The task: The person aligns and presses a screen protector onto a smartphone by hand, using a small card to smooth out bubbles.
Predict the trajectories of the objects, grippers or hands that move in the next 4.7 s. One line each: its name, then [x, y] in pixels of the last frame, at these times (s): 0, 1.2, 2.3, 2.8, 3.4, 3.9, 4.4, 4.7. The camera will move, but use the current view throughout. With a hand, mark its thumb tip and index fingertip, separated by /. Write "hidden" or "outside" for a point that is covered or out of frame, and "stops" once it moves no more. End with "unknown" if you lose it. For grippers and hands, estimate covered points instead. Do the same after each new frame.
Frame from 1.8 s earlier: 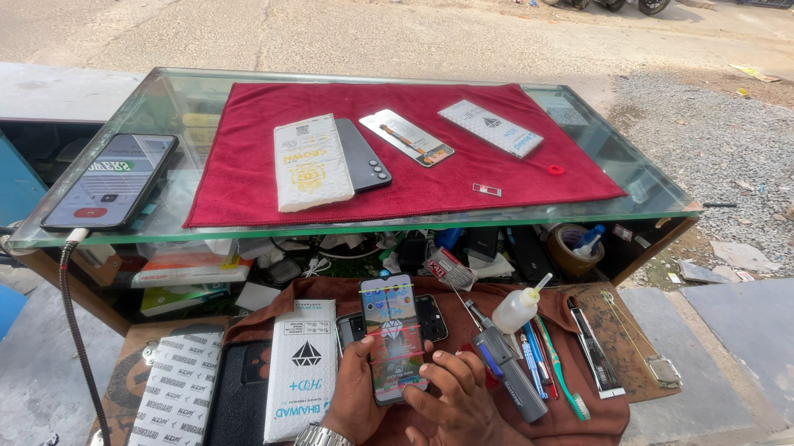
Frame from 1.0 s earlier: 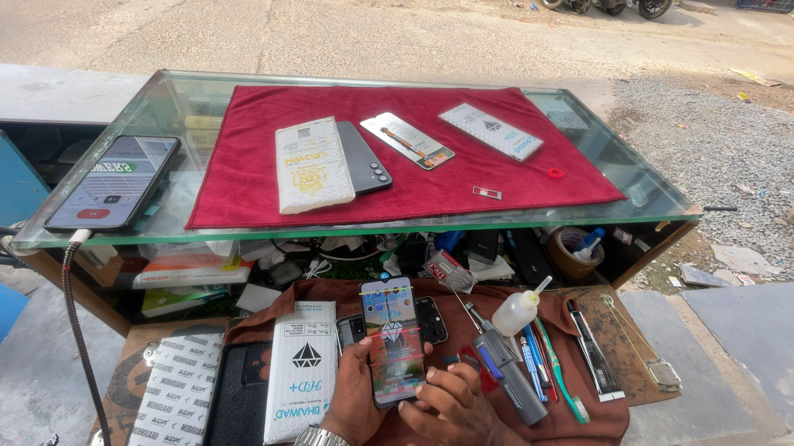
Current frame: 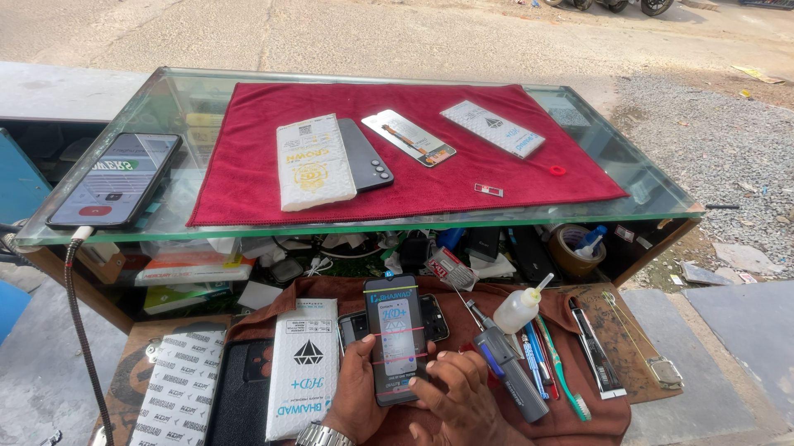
right hand: [409, 421]/[413, 379] [412, 413]/[421, 370] [407, 423]/[414, 385] [415, 407]/[418, 359] [411, 418]/[418, 371] outside/[409, 403] [406, 434]/[404, 391] [409, 421]/[406, 377]

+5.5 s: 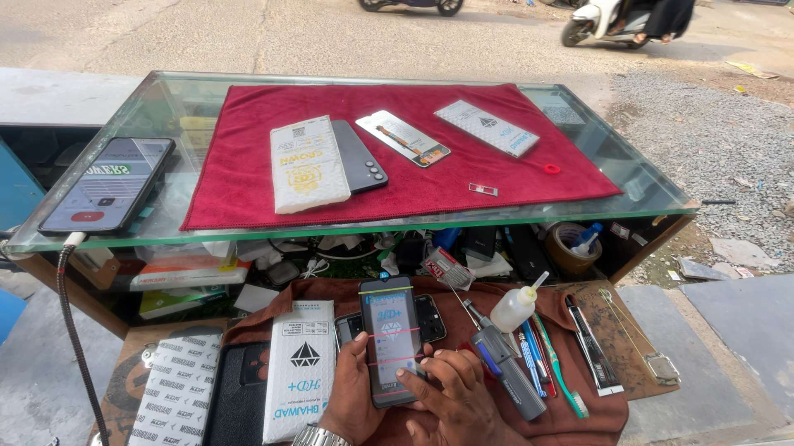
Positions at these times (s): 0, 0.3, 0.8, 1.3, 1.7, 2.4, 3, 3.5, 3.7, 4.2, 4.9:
left hand: [359, 333]/[407, 332] [360, 336]/[405, 335] [380, 341]/[421, 347] [377, 340]/[415, 345] [373, 338]/[412, 345] [353, 327]/[404, 329] [354, 324]/[404, 329] [360, 331]/[404, 332] [359, 330]/[406, 330] [359, 337]/[409, 332] [363, 335]/[415, 332]
right hand: [405, 417]/[401, 373] [405, 418]/[406, 371] [416, 399]/[434, 337] [414, 397]/[433, 338] [410, 412]/[417, 368] [400, 394]/[408, 341] [408, 407]/[421, 356] [407, 404]/[418, 357] [401, 419]/[406, 374] [403, 417]/[412, 380] [426, 378]/[442, 342]

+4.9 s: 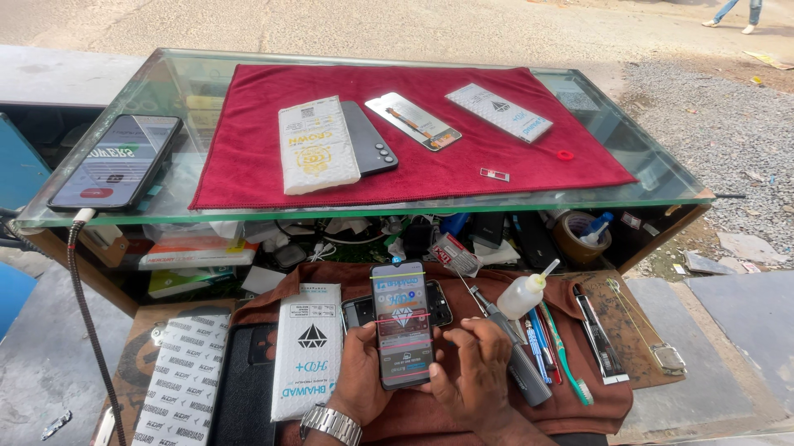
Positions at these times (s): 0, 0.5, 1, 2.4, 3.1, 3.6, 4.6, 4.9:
left hand: [371, 322]/[422, 321] [369, 321]/[414, 318] [368, 322]/[419, 318] [363, 320]/[412, 311] [362, 320]/[412, 310] [361, 321]/[413, 314] [359, 319]/[411, 316] [359, 322]/[406, 317]
right hand: [432, 366]/[449, 331] [412, 374]/[419, 323] [418, 401]/[425, 356] [420, 402]/[424, 362] [419, 400]/[424, 361] [395, 415]/[389, 378] [394, 413]/[391, 361] [407, 383]/[422, 323]

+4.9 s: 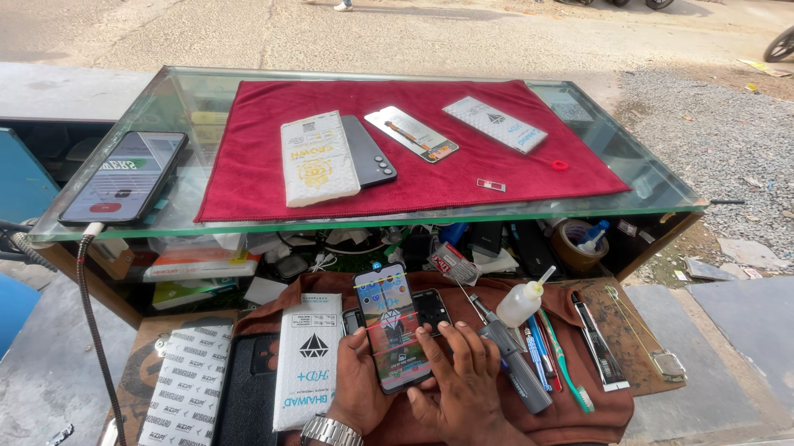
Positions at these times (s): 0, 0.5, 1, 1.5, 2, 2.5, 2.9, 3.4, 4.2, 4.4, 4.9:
right hand: [407, 390]/[421, 329] [392, 369]/[411, 308] [384, 340]/[402, 281] [399, 338]/[415, 281] [376, 378]/[382, 320] [362, 349]/[373, 287] [390, 433]/[384, 372] [415, 415]/[417, 354] [371, 356]/[382, 294] [383, 329]/[400, 272] [379, 395]/[383, 332]

